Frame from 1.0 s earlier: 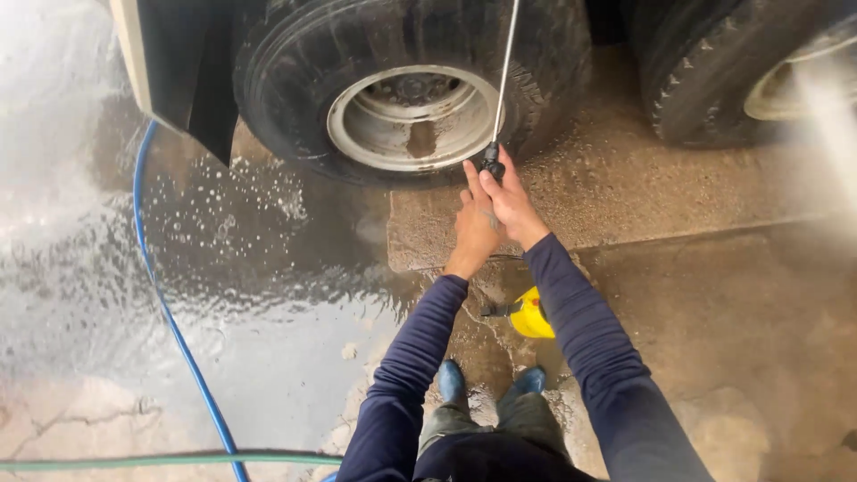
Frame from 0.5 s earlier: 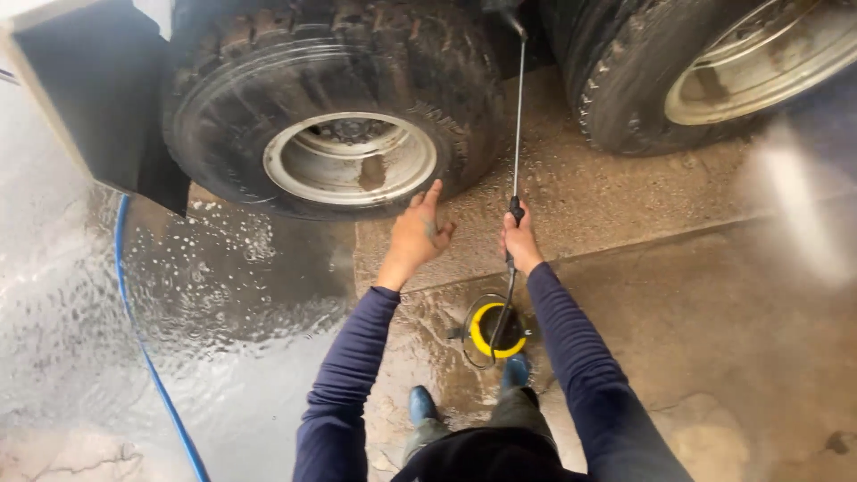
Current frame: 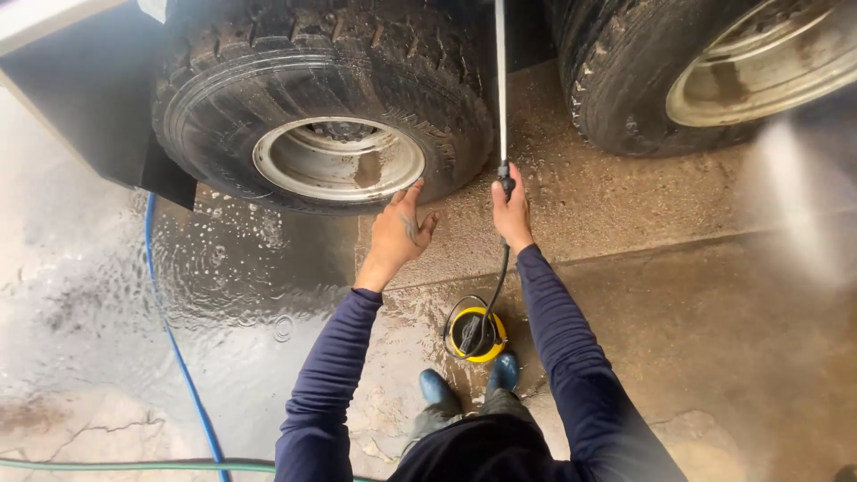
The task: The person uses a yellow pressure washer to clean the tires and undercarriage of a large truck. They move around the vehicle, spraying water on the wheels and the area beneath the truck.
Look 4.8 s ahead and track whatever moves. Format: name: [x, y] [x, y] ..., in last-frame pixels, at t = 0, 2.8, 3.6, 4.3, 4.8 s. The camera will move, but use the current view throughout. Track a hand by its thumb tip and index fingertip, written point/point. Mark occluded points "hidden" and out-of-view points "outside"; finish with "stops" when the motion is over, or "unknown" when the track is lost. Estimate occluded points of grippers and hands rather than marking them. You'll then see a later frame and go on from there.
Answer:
metal spray wand with black handle: [502, 107] [461, 176] [366, 310] [304, 371] [296, 358]
right hand: [493, 184]/[507, 165] [440, 306]/[457, 282] [332, 435]/[352, 412] [333, 469]/[345, 448] [302, 456]/[315, 436]

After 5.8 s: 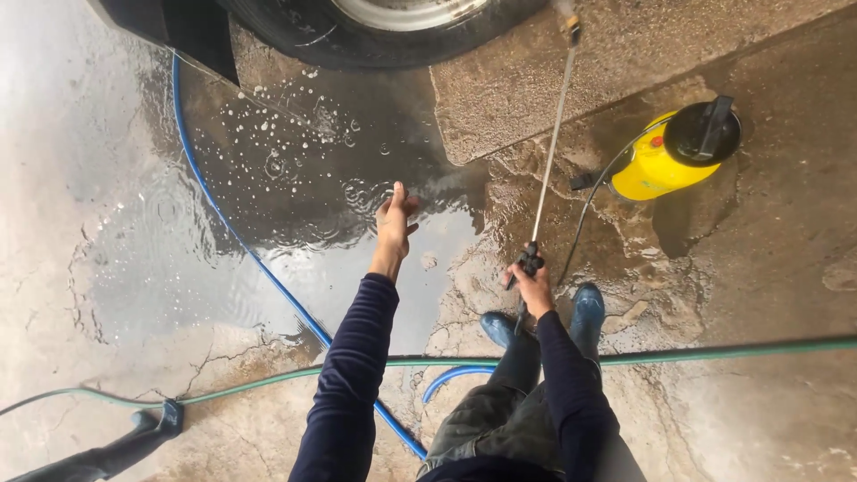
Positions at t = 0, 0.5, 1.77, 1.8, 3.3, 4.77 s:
metal spray wand with black handle: [550, 158] [479, 124] [492, 37] [485, 40] [500, 61] hidden
left hand: [399, 181]/[406, 194] [379, 155]/[388, 165] [406, 75]/[410, 95] [401, 79]/[406, 99] [339, 143]/[349, 157] [685, 143]/[652, 134]
right hand: [509, 260]/[513, 255] [455, 232]/[459, 225] [482, 111]/[477, 102] [474, 117]/[470, 109] [466, 160]/[485, 152] unknown

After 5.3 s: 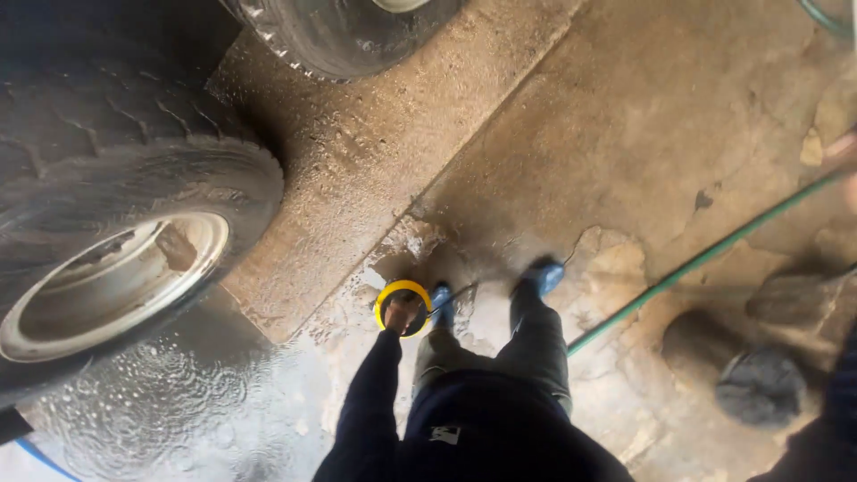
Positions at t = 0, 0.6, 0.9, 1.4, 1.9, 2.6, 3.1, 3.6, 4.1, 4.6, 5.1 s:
yellow pump sprayer tank: [403, 305] [504, 212] [581, 167] [623, 137] [617, 146] stops
metal spray wand with black handle: hidden outside outside outside [600, 13] outside outside outside outside outside outside
left hand: [419, 288]/[406, 298] [540, 217]/[519, 218] [624, 171]/[609, 174] [653, 144]/[649, 114] [540, 233]/[514, 224] [573, 182]/[544, 173] [581, 143]/[553, 141] [579, 152]/[550, 148] [577, 150]/[549, 148] [568, 168]/[541, 164] [541, 229]/[518, 231]
right hand: [792, 176]/[816, 148] [695, 96]/[688, 71] [726, 64]/[723, 41] [717, 63]/[698, 53] [682, 81]/[674, 63] [694, 23]/outside [609, 16]/[590, 3] outside outside outside [545, 33]/outside

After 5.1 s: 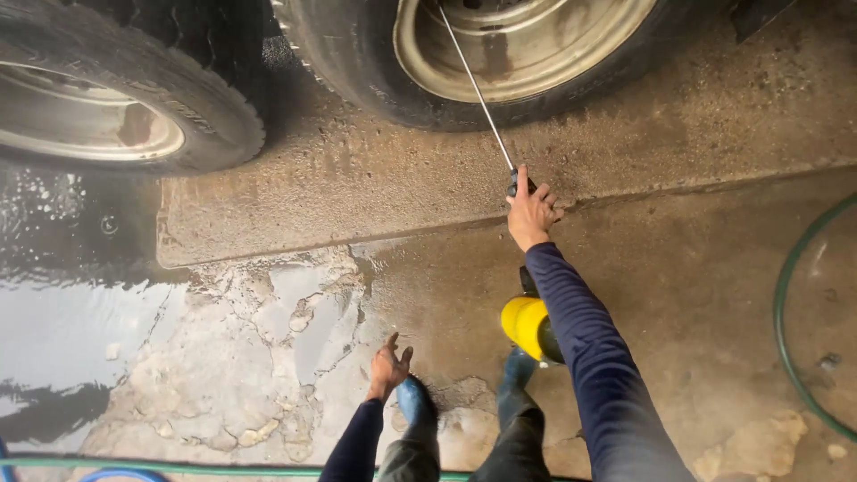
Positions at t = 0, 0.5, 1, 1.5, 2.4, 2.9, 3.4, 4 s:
metal spray wand with black handle: [482, 103] [511, 137] [555, 135] outside outside outside outside outside
left hand: [412, 347]/[397, 333] [361, 339]/[347, 327] [392, 322]/[380, 308] [447, 282]/[432, 271] [576, 259]/[552, 249] [576, 287]/[548, 276] [546, 316]/[523, 305] [530, 327]/[509, 318]
right hand: [509, 197]/[523, 168] [521, 221]/[533, 192] [577, 276]/[597, 239] [767, 119]/[813, 68] outside outside [847, 24]/outside [837, 23]/outside

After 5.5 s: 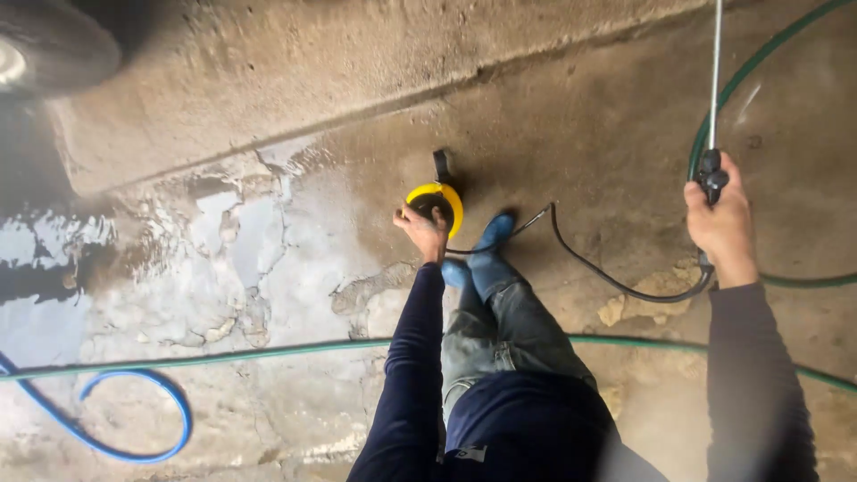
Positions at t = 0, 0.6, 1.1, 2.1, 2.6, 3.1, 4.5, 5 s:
yellow pump sprayer tank: [435, 209] [461, 213] [597, 188] [762, 108] [695, 142] [724, 128] [697, 140] [669, 147]
metal spray wand with black handle: [714, 100] [749, 91] outside outside outside outside [845, 52] outside
left hand: [435, 209]/[403, 199] [480, 196]/[470, 201] [627, 173]/[598, 181] outside/[827, 141] [726, 142]/[716, 150] [769, 116]/[750, 130] [721, 143]/[708, 151] [698, 147]/[685, 157]
right hand: [694, 184]/[721, 157] [743, 228]/[760, 204] outside outside outside outside outside outside

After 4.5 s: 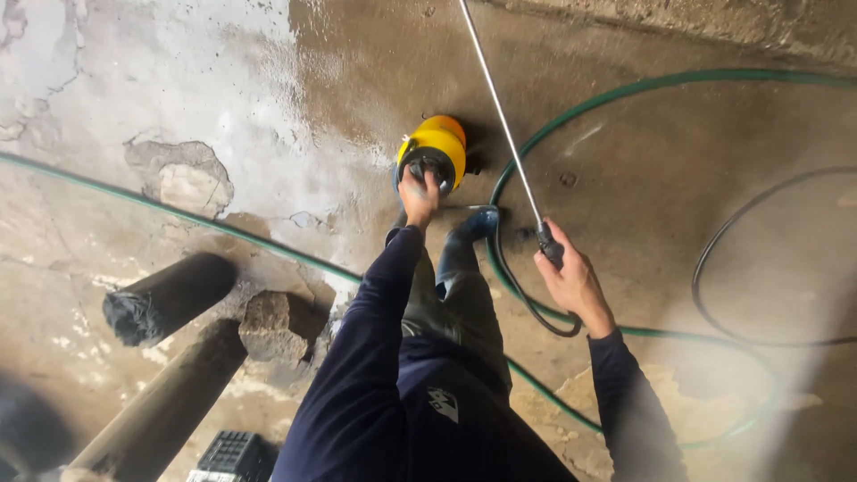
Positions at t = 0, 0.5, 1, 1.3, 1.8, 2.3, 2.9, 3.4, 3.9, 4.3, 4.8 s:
metal spray wand with black handle: [508, 134] [558, 4] outside outside outside outside outside outside outside outside hidden
left hand: [432, 168]/[422, 169] [439, 161]/[430, 165] [419, 147]/[410, 115] [398, 139]/[379, 117] [438, 111]/[415, 90] [441, 82]/[416, 58] [450, 94]/[418, 70] [452, 73]/[425, 50] [462, 45]/[435, 18] [400, 50]/[377, 19] [324, 50]/[310, 14]
right hand: [538, 258]/[545, 223] [568, 216]/[585, 168] [554, 213]/[580, 167] [595, 103]/[619, 57] outside outside outside outside outside outside outside

